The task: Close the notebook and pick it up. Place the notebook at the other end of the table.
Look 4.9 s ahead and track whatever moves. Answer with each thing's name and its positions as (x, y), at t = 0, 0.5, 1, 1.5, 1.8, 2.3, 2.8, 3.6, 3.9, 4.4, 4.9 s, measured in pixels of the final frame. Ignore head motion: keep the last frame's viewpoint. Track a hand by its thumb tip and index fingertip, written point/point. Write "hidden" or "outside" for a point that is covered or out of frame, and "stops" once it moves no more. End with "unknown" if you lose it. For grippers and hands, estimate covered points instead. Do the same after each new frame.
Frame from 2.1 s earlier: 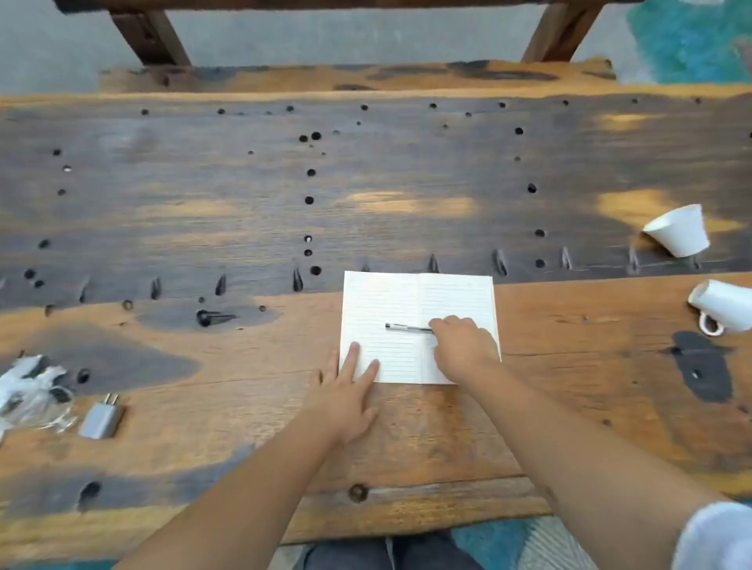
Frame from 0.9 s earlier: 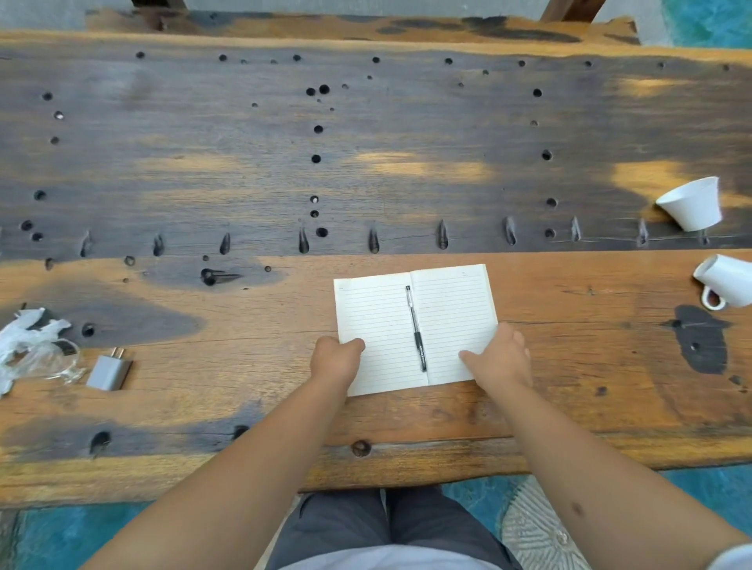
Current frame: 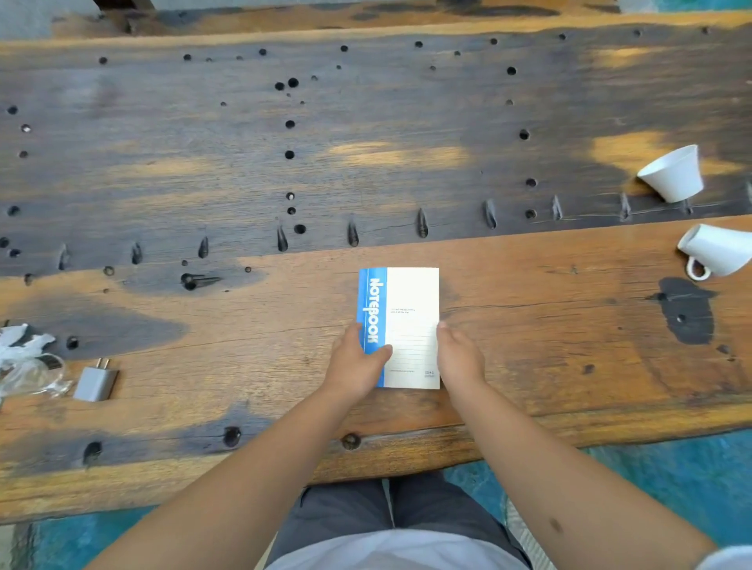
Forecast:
blue and white notebook: (399, 327) (392, 342) (393, 344) (457, 399) (571, 507) outside outside outside outside outside outside
left hand: (389, 344)/(363, 325) (384, 360)/(379, 348) (364, 366)/(371, 357) (425, 411)/(427, 403) (556, 529)/(547, 510) outside outside outside outside outside outside
right hand: (443, 323)/(433, 340) (414, 351)/(429, 343) (418, 372)/(412, 357) (482, 455)/(477, 438) outside outside outside outside outside outside outside

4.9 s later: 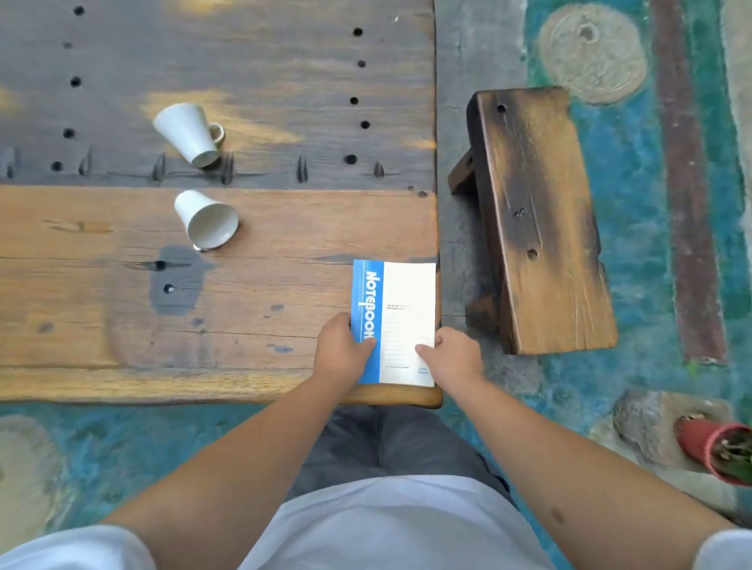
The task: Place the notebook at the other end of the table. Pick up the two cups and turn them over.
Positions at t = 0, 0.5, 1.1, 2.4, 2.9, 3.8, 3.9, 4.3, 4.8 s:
white cup: (188, 133) (188, 133) (188, 133) (188, 133) (188, 133) (196, 141) (196, 141) (148, 160) (137, 192)
white cup: (207, 220) (207, 220) (207, 220) (207, 220) (207, 220) (201, 212) (203, 209) (200, 195) (190, 197)
left hand: (370, 335)/(358, 326) (370, 340)/(364, 314) (312, 361)/(263, 315) (66, 383)/(53, 316) (102, 261)/(89, 203) (166, 144)/(206, 104) (169, 142)/(203, 111) (138, 188)/(159, 135) (126, 218)/(118, 152)
right hand: (419, 343)/(431, 353) (417, 343)/(435, 335) (349, 359)/(355, 292) (136, 372)/(200, 298) (170, 271)/(239, 218) (179, 231)/(228, 185) (185, 231)/(221, 182) (162, 211)/(211, 166) (150, 213)/(218, 167)

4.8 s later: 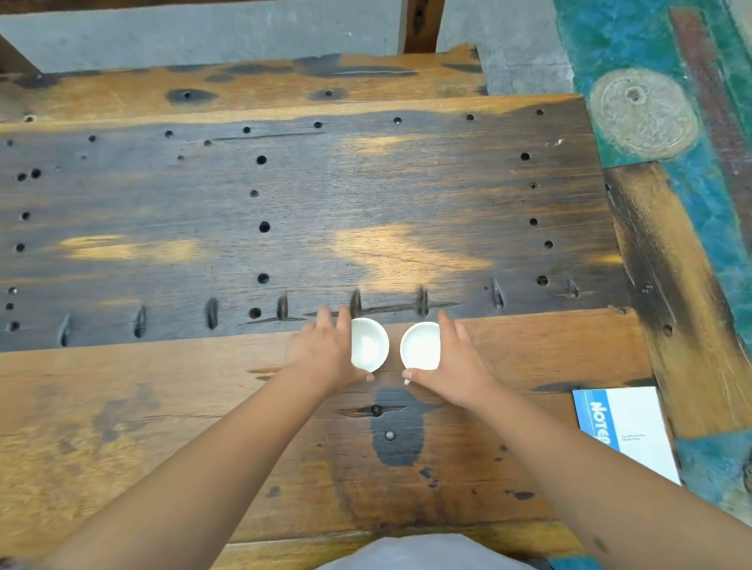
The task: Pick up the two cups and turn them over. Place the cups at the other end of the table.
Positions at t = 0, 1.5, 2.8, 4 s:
white cup: (365, 344) (340, 409) outside outside
white cup: (423, 347) (396, 405) outside outside
left hand: (369, 377)/(343, 307) (355, 460)/(319, 378) outside outside
right hand: (401, 374)/(439, 311) (402, 450)/(384, 360) outside outside

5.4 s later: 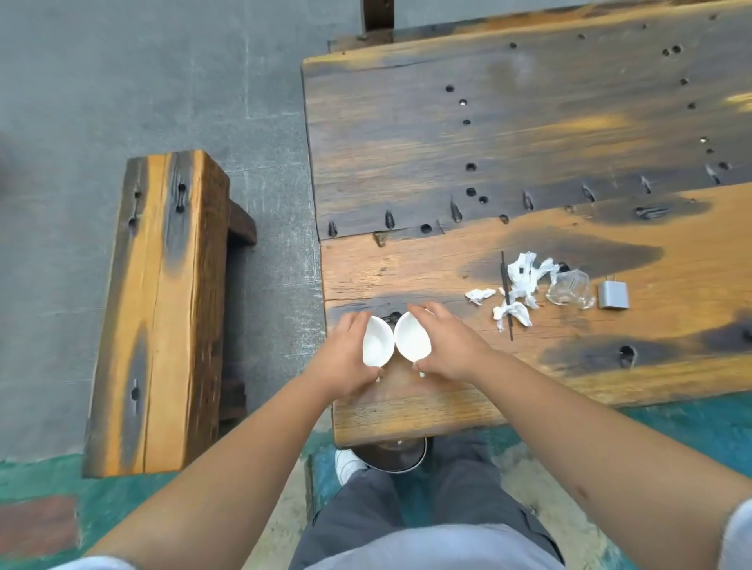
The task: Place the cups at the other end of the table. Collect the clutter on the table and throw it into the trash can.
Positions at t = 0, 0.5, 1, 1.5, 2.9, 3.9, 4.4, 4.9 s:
crumpled white tissues with black stick: (519, 288) (519, 288) (519, 288) (519, 288) (527, 305) (519, 333) (525, 349) (493, 469)
gray plug charger: (613, 295) (613, 295) (613, 295) (613, 295) (603, 328) (510, 319) (508, 335) (462, 460)
crumpled clear plastic: (570, 289) (570, 289) (570, 289) (570, 289) (570, 289) (560, 304) (554, 311) (501, 390)
left hand: (382, 372)/(367, 310) (389, 368)/(355, 298) (448, 362)/(417, 290) (540, 358)/(520, 292) (515, 319)/(521, 311) (529, 320)/(526, 322) (529, 335)/(524, 332) (488, 458)/(477, 453)
right hand: (414, 367)/(410, 302) (412, 376)/(412, 294) (481, 410)/(515, 336) (574, 400)/(596, 342) (599, 343)/(590, 322) (557, 304)/(555, 269) (556, 318)/(546, 298) (510, 405)/(485, 380)

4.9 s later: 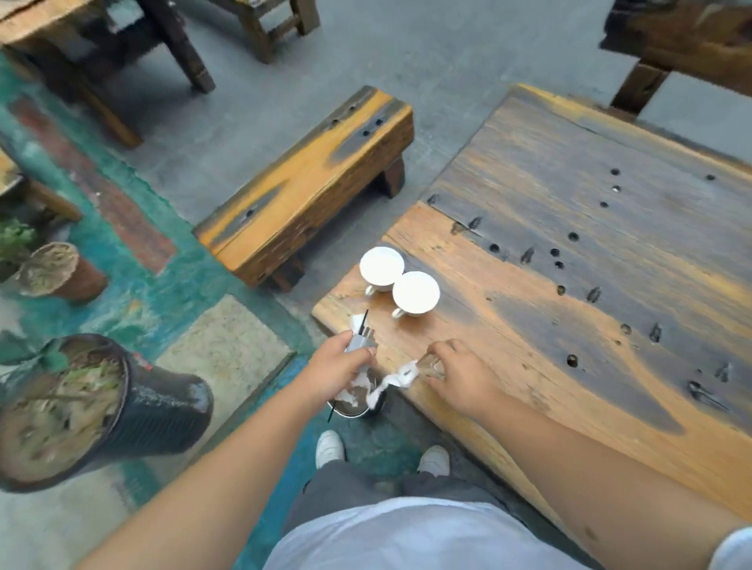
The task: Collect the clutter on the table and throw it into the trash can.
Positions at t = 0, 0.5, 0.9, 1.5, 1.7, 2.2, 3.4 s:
crumpled white tissues with black stick: (371, 370) (328, 365) (376, 371) (407, 378) (384, 366) (283, 381) (342, 382)
gray plug charger: (360, 343) (327, 361) (372, 362) hidden hidden hidden (341, 375)
crumpled clear plastic: (431, 365) (397, 372) (405, 396) (424, 415) (417, 414) (328, 401) (356, 385)
left hand: (373, 354)/(373, 355) (339, 371)/(336, 370) (380, 377)/(389, 362) (414, 391)/(414, 379) (393, 380)/(392, 368) (296, 391)/(288, 391) (345, 381)/(345, 383)
right hand: (427, 378)/(428, 352) (392, 380)/(404, 358) (400, 408)/(427, 366) (418, 424)/(438, 381) (413, 424)/(427, 383) (323, 416)/(336, 394) (353, 383)/(357, 381)

